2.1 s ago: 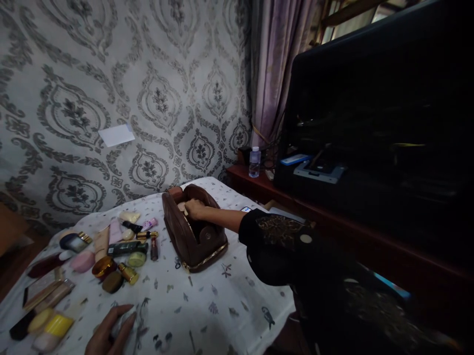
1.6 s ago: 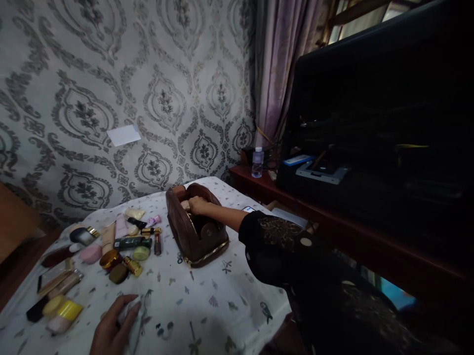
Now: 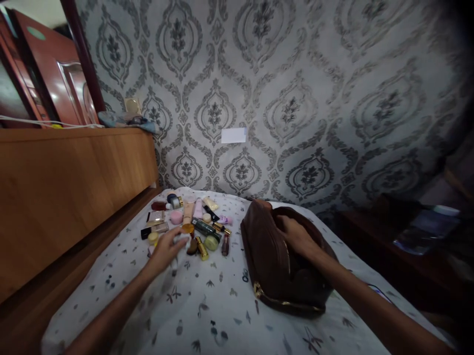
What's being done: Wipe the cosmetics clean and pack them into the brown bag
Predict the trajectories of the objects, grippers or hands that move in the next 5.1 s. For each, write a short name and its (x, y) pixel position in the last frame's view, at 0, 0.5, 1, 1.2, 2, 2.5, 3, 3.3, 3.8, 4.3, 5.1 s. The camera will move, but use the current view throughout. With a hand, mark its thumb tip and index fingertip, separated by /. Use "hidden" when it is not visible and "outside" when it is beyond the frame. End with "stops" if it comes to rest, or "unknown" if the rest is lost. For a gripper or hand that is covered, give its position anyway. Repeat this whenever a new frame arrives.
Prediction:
white wipe: (183, 244) (182, 215) (181, 197) (186, 211) (192, 286) (194, 303) (188, 284) (186, 288) (186, 296) (195, 307) (206, 292)
frosted jar with gold lid: (176, 202) (182, 205) (191, 210) (195, 212) (215, 280) (214, 286) (211, 290) (209, 291) (208, 289) (207, 290) (208, 302)
left hand: (186, 236)/(187, 236) (184, 198)/(182, 193) (186, 200)/(183, 192) (197, 209)/(194, 201) (191, 291)/(200, 266) (203, 289)/(205, 275) (192, 283)/(193, 280) (190, 288)/(192, 282) (191, 297)/(193, 291) (194, 311)/(205, 304) (209, 287)/(212, 283)
right hand: (276, 227)/(273, 222) (260, 302)/(245, 283) (231, 292)/(218, 286) (219, 280)/(215, 264) (224, 275)/(207, 273) (224, 279)/(208, 274) (209, 305)/(204, 281) (200, 311)/(207, 280) (197, 307)/(207, 276) (201, 308)/(206, 270) (200, 315)/(211, 264)

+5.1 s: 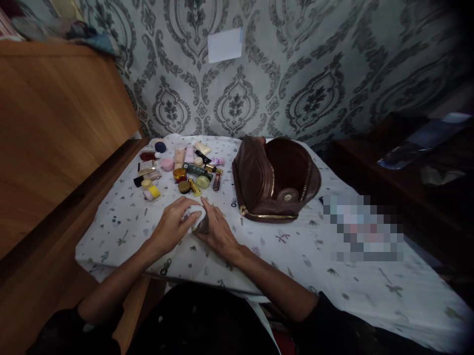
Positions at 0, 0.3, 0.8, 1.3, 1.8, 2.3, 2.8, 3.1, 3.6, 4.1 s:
white wipe: (197, 215) (186, 206) (179, 221) (190, 228) (183, 212) (189, 227) (179, 212) (178, 221) (176, 224) (174, 222)
frosted jar with gold lid: (202, 223) (196, 221) (199, 218) (200, 217) (197, 219) (199, 218) (197, 218) (199, 218) (199, 218) (189, 219)
left hand: (199, 211)/(202, 208) (192, 201)/(193, 202) (184, 217)/(185, 219) (194, 224)/(195, 224) (187, 207)/(188, 207) (192, 222)/(194, 222) (184, 207)/(184, 206) (182, 215)/(182, 216) (179, 221)/(181, 219) (177, 218)/(179, 217)
right hand: (196, 232)/(201, 195) (195, 232)/(200, 196) (196, 230)/(196, 202) (195, 229)/(197, 202) (195, 230)/(193, 205) (194, 230)/(194, 204) (195, 231)/(194, 204) (194, 230)/(196, 201) (190, 229)/(194, 210) (188, 231)/(188, 208)

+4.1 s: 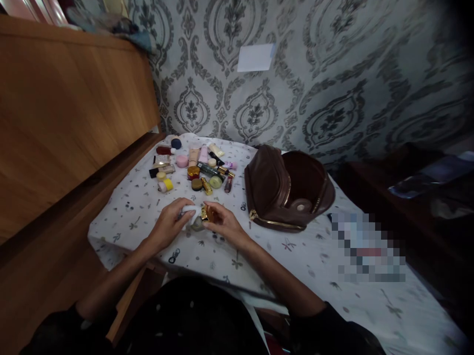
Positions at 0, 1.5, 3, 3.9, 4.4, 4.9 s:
white wipe: (191, 214) (190, 212) (192, 213) (192, 214) (189, 214) (201, 219)
left hand: (195, 210)/(195, 209) (191, 211)/(196, 207) (193, 212)/(198, 208) (195, 215)/(200, 210) (190, 213)/(195, 209) (200, 220)/(206, 214)
right hand: (203, 224)/(203, 203) (207, 225)/(209, 206) (208, 223)/(212, 209) (208, 228)/(209, 207) (207, 227)/(210, 209) (206, 227)/(209, 212)

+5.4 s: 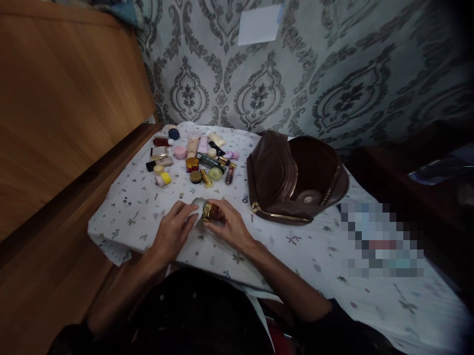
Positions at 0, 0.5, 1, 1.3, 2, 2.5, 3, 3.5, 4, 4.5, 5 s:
white wipe: (196, 213) (186, 208) (188, 210) (195, 213) (197, 216) (190, 212) (190, 213) (200, 218) (200, 217) (199, 215) (197, 213)
left hand: (195, 215)/(201, 208) (187, 208)/(191, 203) (190, 209)/(194, 204) (196, 215)/(201, 208) (198, 217)/(203, 210) (191, 212)/(196, 205) (191, 213)/(196, 207) (200, 220)/(206, 213) (200, 218)/(206, 211) (200, 216)/(204, 210) (197, 215)/(202, 210)
right hand: (207, 223)/(205, 202) (205, 222)/(209, 203) (206, 221)/(209, 201) (207, 222)/(209, 203) (208, 221)/(210, 204) (209, 220)/(212, 202) (207, 220)/(212, 208) (211, 214)/(212, 203) (210, 214)/(213, 200) (213, 210)/(214, 201) (214, 209)/(216, 196)

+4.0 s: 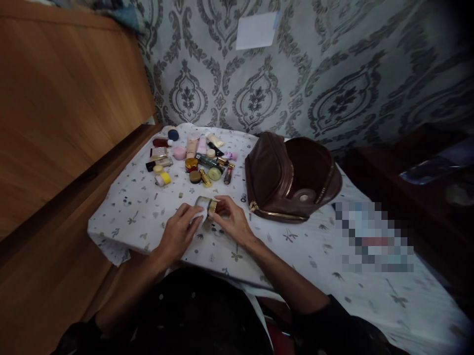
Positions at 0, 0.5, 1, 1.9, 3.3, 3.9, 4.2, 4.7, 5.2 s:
white wipe: (199, 215) (199, 213) (196, 212) (197, 220) (197, 207) (198, 207) (198, 208) (197, 207) (192, 200)
frosted jar with gold lid: (206, 206) (209, 204) (210, 202) (212, 201) (320, 161) hidden hidden hidden hidden
left hand: (200, 216)/(205, 210) (199, 214)/(204, 208) (197, 213)/(201, 208) (203, 211)/(199, 209) (205, 202)/(199, 197) (204, 204)/(199, 198) (204, 205)/(200, 199) (205, 203)/(201, 199) (197, 199)/(197, 197)
right hand: (209, 212)/(213, 199) (212, 209)/(213, 200) (213, 208)/(215, 195) (225, 196)/(219, 200) (316, 168)/(314, 157) (289, 185)/(283, 172) (288, 184)/(286, 175) (309, 167)/(299, 171) (233, 222)/(228, 227)

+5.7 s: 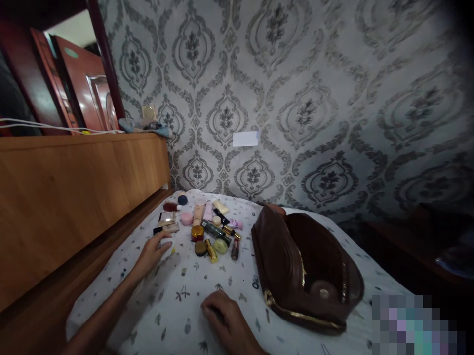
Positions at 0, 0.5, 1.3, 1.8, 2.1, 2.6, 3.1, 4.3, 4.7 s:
white wipe: (167, 247) (166, 228) (188, 210) (176, 220) (185, 240) (207, 288) (211, 288) (202, 292) (202, 295)
small jar with yellow lid: (166, 248) (166, 248) (166, 248) (166, 248) hidden hidden hidden (207, 293) (209, 295)
left hand: (170, 240)/(171, 238) (168, 224)/(169, 222) (191, 205)/(194, 203) (181, 217)/(184, 216) (173, 252)/(174, 239) (208, 296)/(213, 272) (212, 293)/(215, 279) (199, 296)/(210, 284) (201, 300)/(210, 291)
right hand: (207, 306)/(202, 312) (208, 308)/(202, 311) (209, 307)/(203, 308) (208, 309)/(202, 310) (207, 309)/(201, 310) (218, 287)/(215, 277) (220, 289)/(219, 280) (207, 305)/(208, 284) (209, 309)/(209, 287)

